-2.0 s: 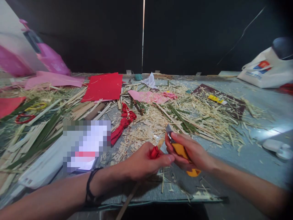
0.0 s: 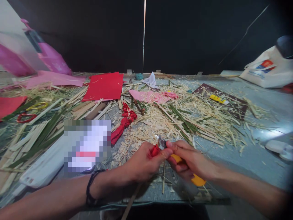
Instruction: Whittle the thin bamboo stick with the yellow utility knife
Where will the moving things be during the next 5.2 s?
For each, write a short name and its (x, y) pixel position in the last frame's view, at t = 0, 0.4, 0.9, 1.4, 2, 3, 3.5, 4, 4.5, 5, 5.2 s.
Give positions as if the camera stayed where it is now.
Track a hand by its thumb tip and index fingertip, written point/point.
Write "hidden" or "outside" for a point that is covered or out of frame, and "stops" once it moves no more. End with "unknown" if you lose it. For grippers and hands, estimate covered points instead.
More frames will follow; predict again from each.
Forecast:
yellow utility knife: (180, 161) (181, 150) (182, 159) (182, 162) (182, 162) (182, 161) (181, 161) (179, 166) (177, 168) (182, 162) (182, 161)
left hand: (176, 152)/(158, 165) (174, 148)/(157, 167) (177, 157)/(166, 167) (179, 162)/(171, 172) (177, 160)/(172, 169) (180, 160)/(176, 171) (174, 154)/(156, 166) (175, 157)/(156, 170) (176, 158)/(157, 170) (179, 159)/(160, 170) (176, 159)/(163, 167)
right hand: (166, 138)/(176, 158) (169, 131)/(178, 151) (166, 145)/(180, 164) (165, 149)/(180, 168) (163, 147)/(178, 168) (165, 147)/(180, 169) (165, 144)/(176, 163) (166, 144)/(173, 167) (168, 145)/(171, 167) (164, 148)/(176, 164) (165, 146)/(180, 165)

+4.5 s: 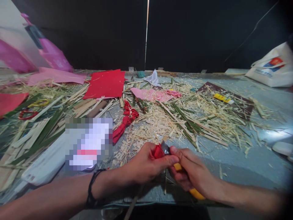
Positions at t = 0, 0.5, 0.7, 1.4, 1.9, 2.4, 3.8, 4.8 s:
yellow utility knife: (180, 169) (186, 163) (185, 163) (191, 161) (181, 165) (187, 162) (184, 163) (181, 160)
left hand: (179, 159)/(159, 170) (183, 161)/(163, 171) (180, 160)/(166, 168) (181, 163)/(164, 169) (179, 152)/(161, 170) (183, 164)/(165, 170) (178, 163)/(162, 169) (174, 150)/(159, 168)
right hand: (171, 146)/(174, 168) (167, 148)/(179, 166) (168, 146)/(183, 166) (171, 148)/(186, 165) (167, 142)/(176, 166) (170, 150)/(180, 163) (168, 151)/(184, 169) (169, 149)/(177, 167)

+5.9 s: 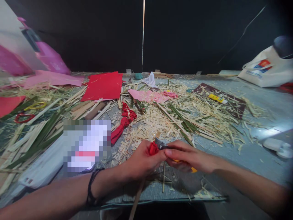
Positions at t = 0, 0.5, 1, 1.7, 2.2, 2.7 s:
yellow utility knife: (176, 157) (176, 157) (177, 159) (179, 163) (178, 162) (176, 160)
right hand: (164, 153)/(175, 163) (163, 151)/(173, 160) (164, 154)/(172, 164) (164, 155)/(174, 166) (163, 150)/(176, 166) (162, 144)/(177, 165)

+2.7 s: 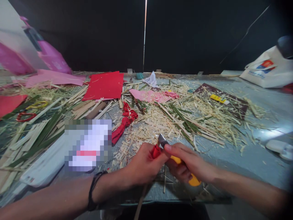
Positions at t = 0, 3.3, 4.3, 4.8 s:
yellow utility knife: (178, 161) (180, 141) (185, 139) (202, 148)
thin bamboo stick with red cloth wrap: (153, 158) (163, 162) (152, 155) (166, 164)
right hand: (163, 144)/(179, 166) (163, 144)/(168, 141) (170, 128)/(173, 132) unknown

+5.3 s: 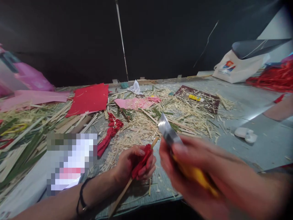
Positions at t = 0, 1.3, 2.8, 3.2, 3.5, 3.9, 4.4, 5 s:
yellow utility knife: (185, 160) (162, 144) (159, 151) (163, 155) (163, 161) (161, 156) (163, 162) (161, 163)
thin bamboo stick with red cloth wrap: (139, 167) (138, 161) (135, 157) (134, 158) (136, 161) (135, 158) stops
left hand: (146, 151)/(146, 167) (161, 156)/(141, 169) (152, 146)/(141, 163) (154, 154)/(139, 164) (157, 159)/(144, 168) (153, 147)/(139, 163) (156, 156)/(146, 167) (155, 151)/(150, 166)
right hand: (162, 135)/(161, 151) (148, 142)/(153, 145) (148, 138)/(155, 155) (149, 145)/(156, 158) (147, 150)/(161, 164) (146, 141)/(156, 158) (147, 148)/(159, 164) (143, 148)/(154, 163)

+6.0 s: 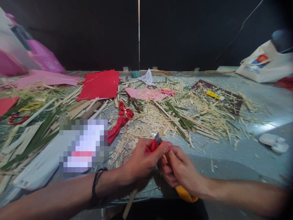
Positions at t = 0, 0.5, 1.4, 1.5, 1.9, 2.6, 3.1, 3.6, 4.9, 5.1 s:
yellow utility knife: (173, 171) (173, 179) (179, 140) (179, 140) (175, 141) (175, 142) (175, 142) (176, 144) (176, 145) (178, 146)
thin bamboo stick with red cloth wrap: (151, 153) (152, 154) (165, 171) (161, 164) (145, 146) stops
left hand: (172, 143)/(164, 161) (174, 144)/(162, 163) (184, 162)/(162, 174) (184, 162)/(161, 172) (166, 140)/(150, 153) (166, 143)/(151, 155) (166, 145)/(151, 157) (168, 146)/(153, 159) (170, 149)/(152, 159) (169, 147)/(152, 157)
right hand: (161, 143)/(162, 161) (165, 144)/(163, 163) (168, 115)/(171, 132) (167, 113)/(171, 129) (165, 122)/(170, 137) (165, 124)/(169, 139) (165, 127)/(169, 140) (165, 127)/(171, 142) (166, 127)/(170, 144) (168, 128)/(170, 145)

